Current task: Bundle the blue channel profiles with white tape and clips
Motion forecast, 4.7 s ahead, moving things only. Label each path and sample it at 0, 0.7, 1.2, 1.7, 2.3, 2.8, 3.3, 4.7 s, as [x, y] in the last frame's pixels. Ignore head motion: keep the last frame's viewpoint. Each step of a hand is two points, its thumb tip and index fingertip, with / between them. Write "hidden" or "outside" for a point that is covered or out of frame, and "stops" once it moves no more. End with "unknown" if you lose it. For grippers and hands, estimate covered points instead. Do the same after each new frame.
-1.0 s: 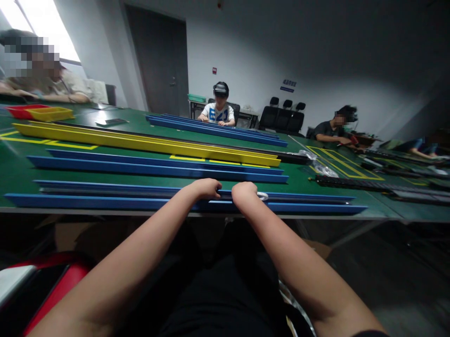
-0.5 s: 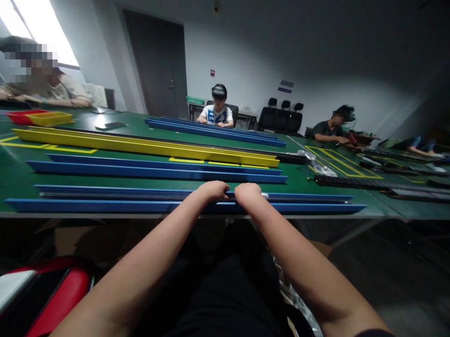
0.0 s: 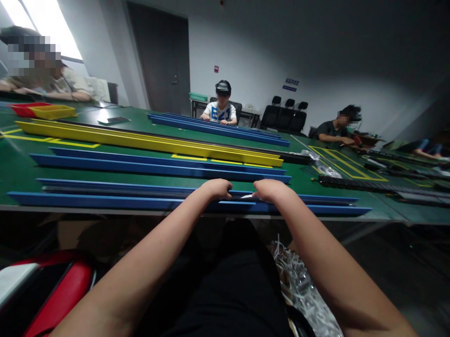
long blue channel profile: [193, 199] [193, 199] [189, 198] [189, 199] [198, 199] [184, 196] [160, 194] [160, 196]
white tape roll: [256, 195] [281, 197] [279, 199] [278, 199] [281, 199] [265, 193] hidden [236, 191]
left hand: [232, 199]/[230, 194] [232, 198]/[229, 194] [232, 199]/[230, 195] [246, 200]/[241, 197] [246, 199]/[242, 197] [227, 196]/[223, 194] [198, 194]/[194, 192] [202, 194]/[201, 191]
right hand: [253, 197]/[255, 191] [259, 195]/[256, 195] [257, 196]/[255, 195] [254, 194]/[254, 194] [258, 194]/[256, 195] [238, 194]/[240, 191] unknown

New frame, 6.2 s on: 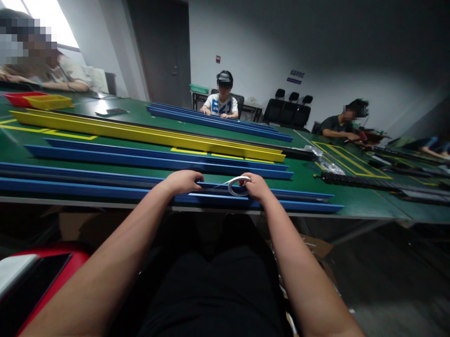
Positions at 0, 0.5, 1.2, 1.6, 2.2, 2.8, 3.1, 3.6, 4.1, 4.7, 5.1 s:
white tape roll: [239, 185] [239, 185] [239, 186] [239, 186] [240, 186] [240, 185] [240, 185] [240, 185] [238, 193] [248, 190] [257, 191]
right hand: [246, 184]/[240, 185] [246, 183]/[240, 184] [247, 184]/[240, 184] [247, 183]/[240, 184] [247, 183]/[240, 184] [247, 183]/[240, 184] [247, 183]/[240, 184] [246, 183]/[240, 180] [241, 198]/[230, 190] [245, 191]/[249, 185] [248, 196]/[248, 193]

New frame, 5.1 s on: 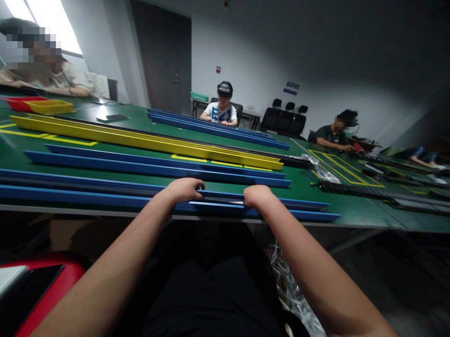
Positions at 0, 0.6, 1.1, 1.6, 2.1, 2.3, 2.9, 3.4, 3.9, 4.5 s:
long blue channel profile: [156, 196] [154, 195] [156, 194] [156, 196] [155, 197] [154, 196] [156, 198] [154, 197] [133, 196] [135, 198]
white tape roll: [257, 200] [271, 201] [270, 200] [270, 199] [269, 199] [269, 200] [268, 200] [268, 200] [243, 200] [237, 202]
left hand: [203, 197]/[204, 190] [203, 197]/[203, 190] [203, 197]/[203, 190] [202, 198]/[205, 190] [202, 198]/[204, 191] [204, 198]/[206, 192] [234, 202]/[234, 199] [231, 201]/[228, 199] [204, 199]/[202, 198] [205, 200]/[201, 196]
right hand: [247, 204]/[247, 202] [247, 201]/[245, 199] [247, 203]/[244, 200] [246, 203]/[244, 200] [246, 205]/[244, 202] [247, 205]/[244, 202] [244, 203]/[242, 199] [242, 201]/[242, 199] [216, 200]/[217, 198] [237, 203]/[239, 200]

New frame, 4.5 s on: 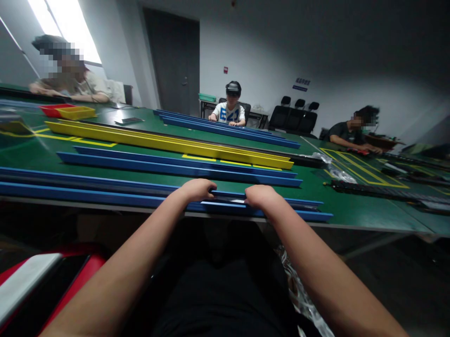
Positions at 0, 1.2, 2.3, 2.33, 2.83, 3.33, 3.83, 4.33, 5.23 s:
white tape roll: [247, 200] [270, 201] [269, 202] [269, 202] [268, 201] [247, 198] [249, 196] [279, 203] [274, 205]
left hand: [216, 198]/[212, 195] [216, 198]/[213, 196] [240, 199]/[239, 200] [239, 199]/[239, 200] [236, 199]/[236, 199] [215, 199]/[215, 197] stops
right hand: [247, 202]/[249, 199] [244, 201]/[245, 196] [242, 197]/[244, 195] [242, 197]/[244, 195] [239, 198]/[241, 195] [220, 198]/[219, 195] [247, 197]/[249, 194] [253, 200]/[250, 199] [248, 202]/[249, 199]

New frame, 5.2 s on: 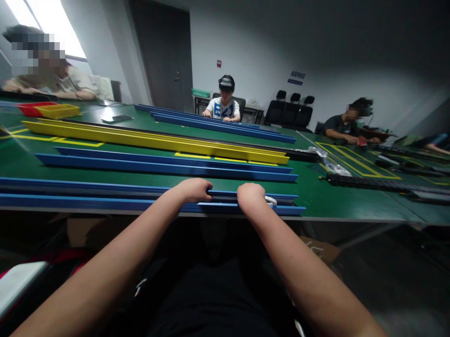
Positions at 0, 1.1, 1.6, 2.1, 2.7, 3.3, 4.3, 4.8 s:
long blue channel profile: [135, 198] [134, 198] [126, 197] [125, 196] [124, 197] [127, 198] [114, 197] [114, 197]
white tape roll: [269, 201] [258, 197] [225, 194] [272, 195] [267, 195] [268, 196] [253, 196] [246, 196]
left hand: [211, 198]/[208, 195] [217, 197]/[214, 196] [202, 197]/[199, 195] [202, 196]/[199, 194] [203, 197]/[202, 194] [234, 200]/[233, 195] [210, 196]/[207, 195] [210, 196]/[208, 193]
right hand: [243, 199]/[244, 196] [230, 197]/[231, 195] [223, 194]/[226, 189] [244, 196]/[244, 194] [245, 193]/[241, 193] [241, 195]/[242, 193] [220, 196]/[226, 191] [243, 198]/[248, 193]

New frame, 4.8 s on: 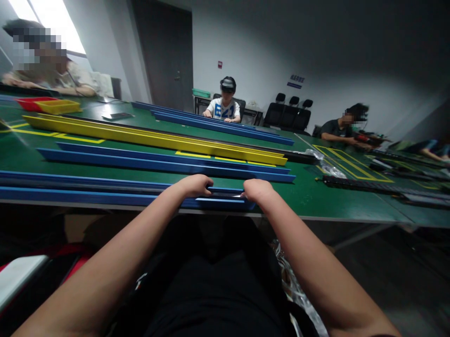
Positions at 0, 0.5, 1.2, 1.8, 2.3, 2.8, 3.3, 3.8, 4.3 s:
white tape roll: [245, 195] [270, 194] [269, 195] [261, 195] [234, 195] [239, 195] [245, 196] [251, 196] [258, 197]
left hand: [210, 194]/[209, 191] [212, 194]/[210, 191] [233, 196]/[233, 193] [222, 195]/[218, 194] [211, 194]/[207, 192] stops
right hand: [242, 197]/[247, 192] [247, 192]/[245, 192] [242, 192]/[244, 191] [234, 193]/[235, 194] [231, 196]/[234, 192] [235, 194]/[242, 193] [234, 195]/[242, 190] [235, 195]/[244, 192] [232, 193]/[231, 194]

